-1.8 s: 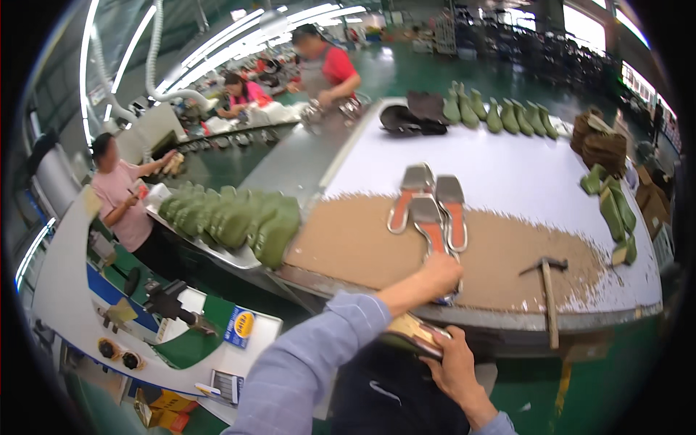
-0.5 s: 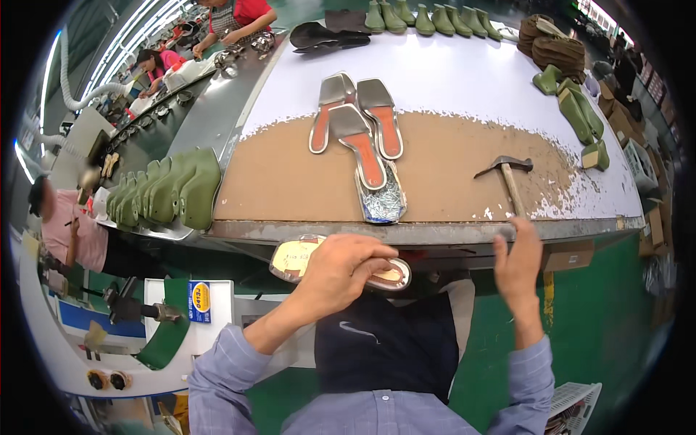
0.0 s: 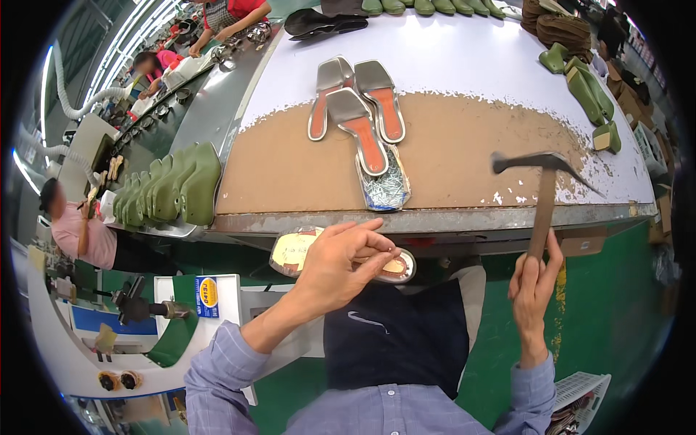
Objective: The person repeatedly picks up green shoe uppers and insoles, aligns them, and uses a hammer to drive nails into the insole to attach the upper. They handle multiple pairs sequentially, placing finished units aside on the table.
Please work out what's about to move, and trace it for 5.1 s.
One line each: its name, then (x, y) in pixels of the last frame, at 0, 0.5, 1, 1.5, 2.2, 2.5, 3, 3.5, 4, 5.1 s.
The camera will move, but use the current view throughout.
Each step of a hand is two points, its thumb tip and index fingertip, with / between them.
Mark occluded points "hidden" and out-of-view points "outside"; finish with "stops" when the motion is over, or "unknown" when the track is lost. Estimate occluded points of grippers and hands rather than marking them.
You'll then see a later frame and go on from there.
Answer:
wooden-handled hammer: (545, 201) (512, 241) (487, 271) (450, 279) (487, 281) (463, 281) (458, 268) (521, 250) (433, 280) (517, 171)
green shoe last: (339, 264) (341, 266) (340, 265) (341, 265) (343, 270) (345, 268) (342, 270) (341, 268) (341, 271) (225, 165)
left hand: (384, 258)/(380, 251) (387, 260)/(388, 255) (387, 260)/(388, 257) (391, 262)/(392, 252) (373, 282)/(372, 245) (379, 280)/(373, 243) (378, 280)/(369, 243) (380, 282)/(369, 241) (379, 279)/(366, 209) (323, 149)/(314, 143)
right hand: (531, 259)/(542, 230) (505, 303)/(519, 271) (487, 326)/(504, 297) (484, 332)/(485, 306) (492, 335)/(510, 307) (475, 335)/(480, 303) (479, 318)/(486, 288) (499, 325)/(526, 286) (452, 326)/(456, 300) (371, 154)/(387, 151)

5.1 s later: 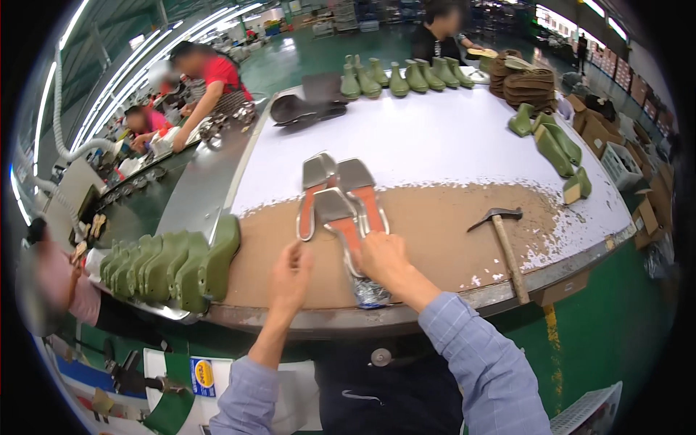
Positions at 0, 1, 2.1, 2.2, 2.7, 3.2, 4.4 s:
green shoe last: (577, 186) (577, 186) (539, 198) (544, 242) (320, 369) (327, 371) (357, 372)
silver-edged insole: (343, 228) (267, 266) (289, 269) (301, 312) (312, 336) (325, 359) (348, 361)
left hand: (310, 253)/(301, 246) (264, 262)/(273, 261) (287, 272)/(291, 265) (307, 309)/(306, 295) (305, 370)/(348, 333) (280, 357)/(273, 332) (379, 266)/(375, 260)
right hand: (354, 253)/(368, 248) (541, 180)/(535, 204) (540, 221)/(548, 194) (565, 262)/(551, 250) (381, 408)/(383, 356) (390, 367)/(381, 353) (394, 366)/(387, 356)

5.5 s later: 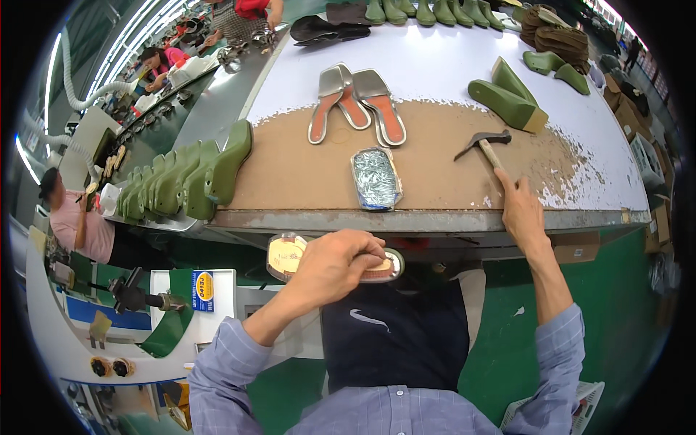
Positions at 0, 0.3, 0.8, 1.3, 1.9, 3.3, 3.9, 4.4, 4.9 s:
wooden-handled hammer: (495, 163) (498, 196) (437, 280) (497, 270) (588, 283) (489, 185) (496, 200) stops
green shoe last: (335, 268) (334, 270) (337, 268) (336, 273) (337, 275) (348, 285) (348, 285) (337, 272) (347, 292)
silver-edged insole: (335, 259) (334, 262) (337, 260) (336, 262) (338, 264) (345, 266) (345, 266) (336, 261) (340, 273)
left hand: (375, 260)/(376, 255) (375, 264)/(377, 257) (377, 266)/(371, 261) (357, 292)/(366, 252) (364, 289)/(367, 254) (372, 182)/(371, 179) (354, 228)/(352, 220) (364, 248)/(360, 241) (373, 255)/(369, 254)
right hand: (512, 200)/(503, 175) (504, 249)/(508, 222) (469, 323)/(463, 299) (485, 326)/(504, 295) (515, 348)/(547, 316) (508, 220)/(509, 200) (414, 278)/(417, 270) (373, 285)/(370, 284) (509, 266)/(509, 285)

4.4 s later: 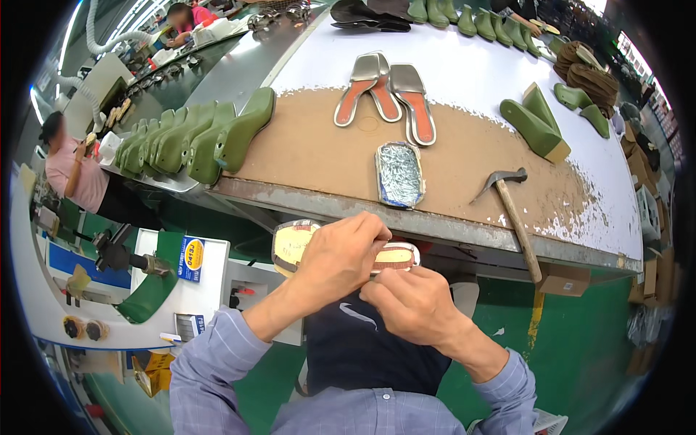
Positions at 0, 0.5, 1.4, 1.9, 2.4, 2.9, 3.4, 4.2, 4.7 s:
wooden-handled hammer: (513, 220) (513, 220) (513, 220) (513, 220) (513, 220) (513, 220) (510, 199) (528, 279) (506, 311)
green shoe last: (346, 264) (351, 286) (341, 261) (342, 262) (342, 262) (341, 263) (344, 260) (345, 260) (338, 268)
left hand: (382, 245)/(379, 237) (389, 254)/(383, 251) (390, 264)/(391, 258) (388, 264)/(389, 259) (388, 265)/(389, 260) (392, 270)/(396, 264) (395, 267)/(396, 261) (382, 280)/(389, 241) (358, 287)/(372, 249)
right hand: (386, 285)/(384, 283) (511, 286)/(507, 305) (384, 292)/(401, 253) (385, 292)/(402, 252) unknown

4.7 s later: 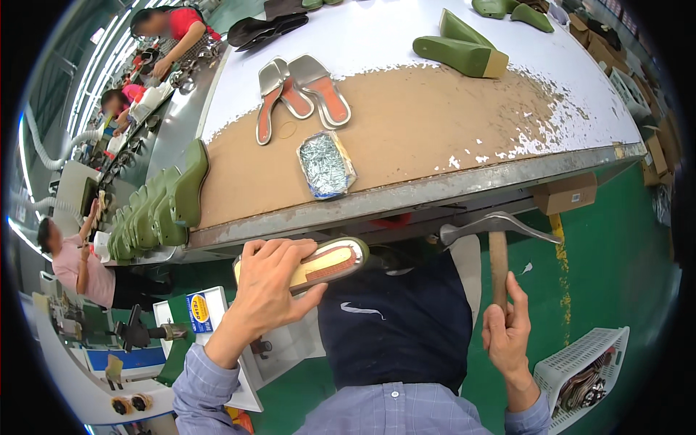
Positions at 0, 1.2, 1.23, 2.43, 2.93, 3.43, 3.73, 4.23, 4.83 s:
wooden-handled hammer: (498, 259) (400, 255) (407, 248) (441, 252) (487, 138) (487, 133) (493, 146) stops
green shoe last: (307, 274) (301, 272) (302, 274) (304, 274) (264, 205) (201, 173) (197, 191) stops
green shoe last: (459, 58) (459, 58) (459, 58) (459, 58) (459, 58) (459, 58) (459, 58) (441, 54) (300, 236)
silver-edged insole: (268, 102) (268, 102) (268, 102) (268, 102) (268, 102) (268, 102) (267, 95) (224, 119) (287, 123)
left hand: (318, 287)/(313, 248) (335, 282)/(320, 251) (335, 282)/(319, 251) (334, 281)/(315, 248) (270, 229)/(244, 168) (204, 183)/(182, 176) (271, 124)/(245, 111) (241, 138)/(230, 130) (286, 217)/(292, 180)
right hand: (492, 309)/(508, 272) (439, 306)/(439, 272) (436, 301)/(434, 268) (446, 309)/(458, 269) (515, 179)/(509, 150) (507, 170)/(504, 147) (502, 120)/(505, 93) (459, 59)/(465, 66) (394, 240)/(367, 199)

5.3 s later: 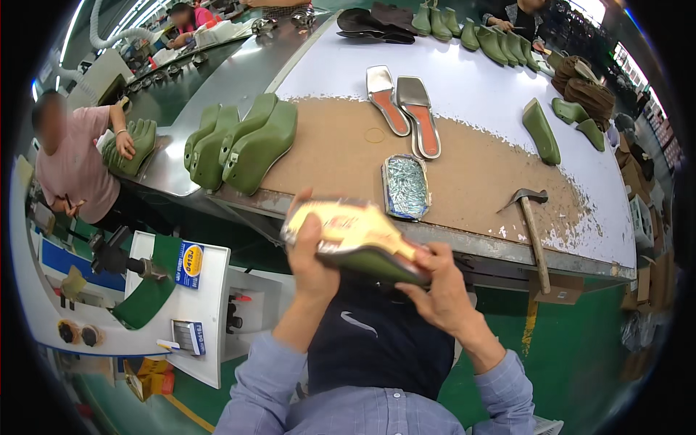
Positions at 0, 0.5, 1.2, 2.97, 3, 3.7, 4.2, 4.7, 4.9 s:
wooden-handled hammer: (534, 234) (534, 234) (534, 234) (463, 282) (468, 281) (491, 300) (547, 268) (536, 297) (484, 277)
silver-edged insole: (357, 234) (362, 252) (359, 251) (362, 256) (362, 257) (364, 261) (353, 262) stops
left hand: (308, 217)/(310, 190) (404, 189)/(401, 179) (404, 164)/(405, 160) (404, 270)/(401, 258) (405, 271)/(401, 256) (381, 284)/(383, 249) (381, 282)/(375, 248) (386, 284)/(379, 249) (384, 285)/(383, 247)
right hand: (399, 288)/(417, 254) (387, 292)/(394, 262) (384, 292)/(394, 262) (477, 332)/(490, 299) (473, 330)/(483, 296) (486, 344)/(501, 319) (519, 334)/(552, 302) (484, 333)/(497, 313) (480, 313)/(489, 291)

